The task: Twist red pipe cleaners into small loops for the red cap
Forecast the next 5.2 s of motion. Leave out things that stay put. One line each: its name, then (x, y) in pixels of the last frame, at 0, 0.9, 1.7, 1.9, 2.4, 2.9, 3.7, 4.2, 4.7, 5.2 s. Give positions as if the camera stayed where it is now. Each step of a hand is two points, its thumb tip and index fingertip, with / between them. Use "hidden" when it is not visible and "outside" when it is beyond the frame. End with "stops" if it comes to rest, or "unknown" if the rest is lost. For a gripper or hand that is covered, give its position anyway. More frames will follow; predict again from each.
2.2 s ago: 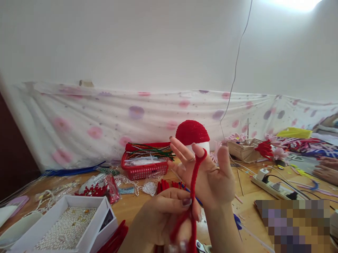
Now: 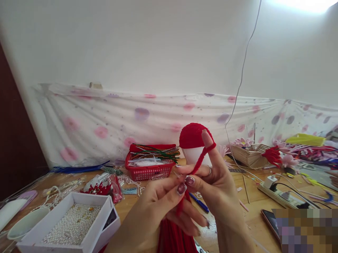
red pipe cleaner: (193, 172) (190, 166) (191, 166) (191, 165) (195, 162) (195, 167) (195, 160) (195, 168) (195, 159) (206, 165)
left hand: (189, 186)/(196, 196) (183, 179)/(190, 206) (181, 175)/(189, 196) (183, 185)/(188, 198) (187, 190)/(181, 195) (185, 181)/(193, 193) (175, 174)/(174, 187) (186, 183)/(195, 201) (176, 176)/(172, 194) (190, 186)/(194, 193)
right hand: (184, 172)/(200, 135) (185, 166)/(196, 135) (188, 160)/(205, 134) (189, 160)/(199, 133) (186, 161)/(211, 133) (189, 163)/(205, 133) (186, 161)/(215, 131) (193, 160)/(207, 131) (188, 161)/(219, 131) (201, 159)/(225, 129)

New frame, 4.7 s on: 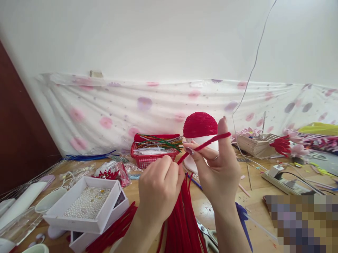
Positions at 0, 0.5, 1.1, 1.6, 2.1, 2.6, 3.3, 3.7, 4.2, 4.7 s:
red pipe cleaner: (201, 147) (212, 152) (203, 149) (173, 176) (174, 185) (154, 214) outside outside outside outside
left hand: (180, 164)/(177, 180) (194, 172)/(198, 179) (189, 175)/(185, 190) (164, 206)/(166, 218) (167, 238)/outside outside outside outside outside outside
right hand: (193, 149)/(228, 117) (206, 147)/(235, 116) (196, 148)/(217, 121) (169, 157)/(168, 160) (175, 151)/(163, 155) (164, 189)/(157, 165) outside/(172, 202) (188, 237)/(172, 209) outside/(174, 236) outside/(196, 252)

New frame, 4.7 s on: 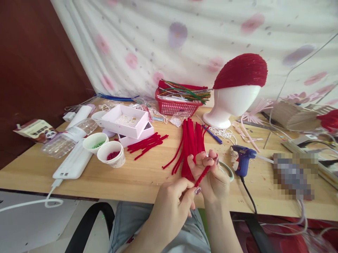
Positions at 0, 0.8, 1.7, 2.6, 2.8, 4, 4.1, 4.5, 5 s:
red pipe cleaner: (204, 174) (188, 171) (190, 173) (170, 178) (169, 159) (182, 175) stops
left hand: (194, 186)/(194, 199) (187, 194)/(187, 188) (175, 174)/(180, 180) (181, 171)/(177, 172) (175, 167)/(176, 160) (181, 182)/(187, 161) (181, 182)/(185, 158) (183, 181)/(184, 157) (182, 181)/(183, 156)
right hand: (212, 160)/(212, 153) (207, 153)/(196, 145) (212, 147)/(198, 147) (184, 172)/(167, 181) (186, 166)/(181, 166) (186, 175)/(182, 171) (187, 175)/(182, 169) (188, 174)/(181, 175) (202, 166)/(196, 167)

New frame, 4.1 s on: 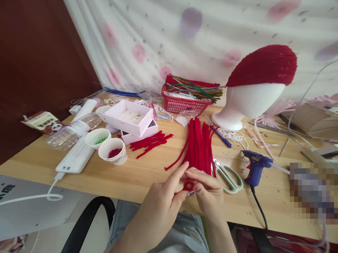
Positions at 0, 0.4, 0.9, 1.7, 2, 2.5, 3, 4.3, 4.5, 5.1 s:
red pipe cleaner: (187, 186) (188, 187) (187, 185) (190, 184) (159, 151) (162, 144) (165, 169) stops
twisted red pipe cleaner loop: hidden hidden hidden hidden hidden hidden (165, 150) (165, 166) stops
left hand: (184, 189)/(191, 163) (186, 189)/(190, 161) (186, 188)/(189, 160) (183, 185)/(191, 179) (156, 153)/(160, 152) (156, 145)/(158, 140) (155, 153)/(158, 153) (154, 154)/(157, 155) (151, 146)/(151, 142) (153, 154)/(157, 155)
right hand: (192, 183)/(187, 176) (193, 182)/(185, 182) (210, 174)/(203, 175) (204, 174)/(201, 176) (255, 175)/(238, 187) (248, 178)/(232, 197) (231, 178)/(227, 200) (225, 178)/(224, 198) (224, 177)/(224, 198) (227, 177)/(225, 198)

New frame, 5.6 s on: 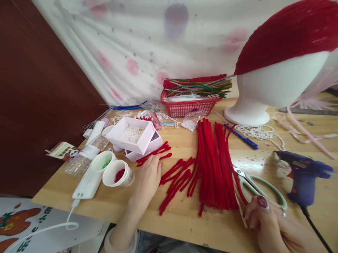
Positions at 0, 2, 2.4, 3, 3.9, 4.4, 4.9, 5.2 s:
red pipe cleaner: hidden (170, 168) (172, 232) (192, 164) (240, 198) (254, 212) (257, 210) (254, 204)
left hand: (159, 164)/(163, 157) (158, 190)/(163, 190) (156, 242)/(170, 244) (169, 186)/(170, 192) (198, 208)/(201, 217) (198, 202)/(198, 213) (201, 197)/(201, 208) (211, 207)/(207, 212)

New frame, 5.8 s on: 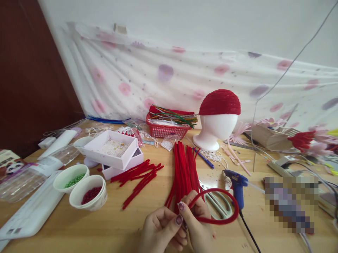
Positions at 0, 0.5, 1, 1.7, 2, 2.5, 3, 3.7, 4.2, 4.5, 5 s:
red pipe cleaner: (214, 206) (205, 199) (195, 193) (203, 204) (200, 199) (198, 200) (202, 200) (191, 202) (195, 203) (195, 199) (200, 194)
left hand: (183, 215)/(179, 225) (185, 224)/(179, 234) (175, 210)/(167, 222) (179, 214)/(175, 226) (174, 202)/(172, 214) (170, 201)/(172, 211) (182, 214)/(187, 234) (162, 205)/(168, 224) (158, 208)/(170, 225) (178, 201)/(182, 200) (202, 197)/(202, 195)
right hand: (177, 202)/(182, 212) (176, 203)/(181, 215) (215, 185)/(209, 190) (223, 190)/(229, 181) (221, 191)/(228, 182) (218, 187)/(226, 179) (218, 188)/(225, 178) (215, 194)/(220, 185) (216, 191)/(222, 182) (207, 193)/(211, 184) (198, 197)/(200, 186)

